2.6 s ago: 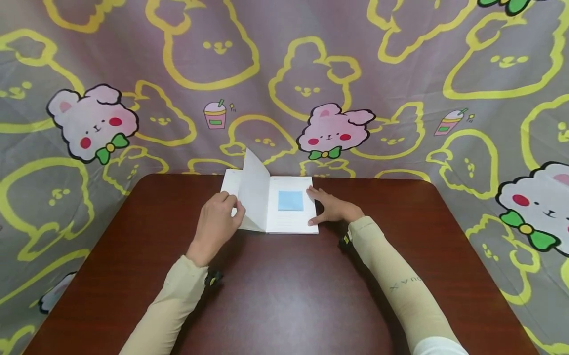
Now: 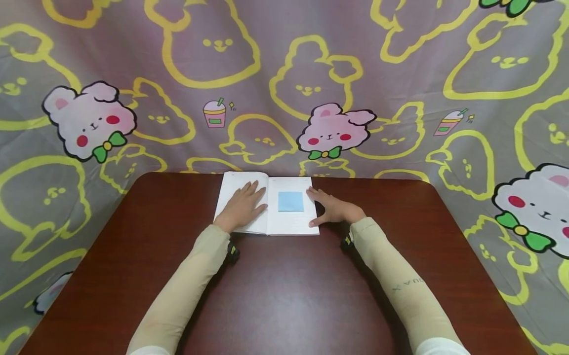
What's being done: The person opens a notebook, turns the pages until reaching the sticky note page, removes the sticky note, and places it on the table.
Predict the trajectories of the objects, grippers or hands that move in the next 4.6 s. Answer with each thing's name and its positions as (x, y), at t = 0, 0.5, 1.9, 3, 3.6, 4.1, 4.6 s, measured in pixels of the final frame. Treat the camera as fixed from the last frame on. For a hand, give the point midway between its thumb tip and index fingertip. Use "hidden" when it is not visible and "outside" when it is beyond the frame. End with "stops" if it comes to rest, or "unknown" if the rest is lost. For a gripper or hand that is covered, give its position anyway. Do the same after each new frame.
right hand: (309, 207) (309, 208) (290, 206) (284, 205) (283, 203) (283, 200) (286, 191)

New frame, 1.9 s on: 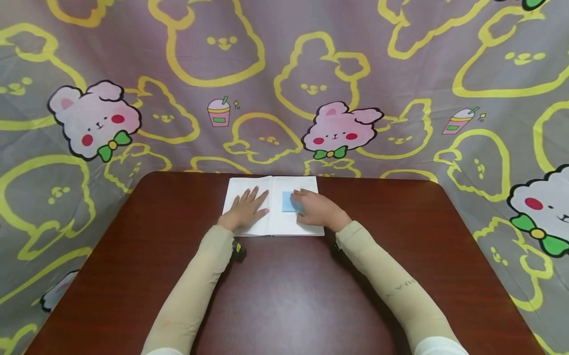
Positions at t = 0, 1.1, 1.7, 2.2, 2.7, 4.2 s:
blue sticky note: (293, 201) (288, 200) (287, 199) (288, 198) (290, 193) (332, 188)
right hand: (294, 206) (289, 206) (288, 203) (287, 200) (290, 191) (330, 187)

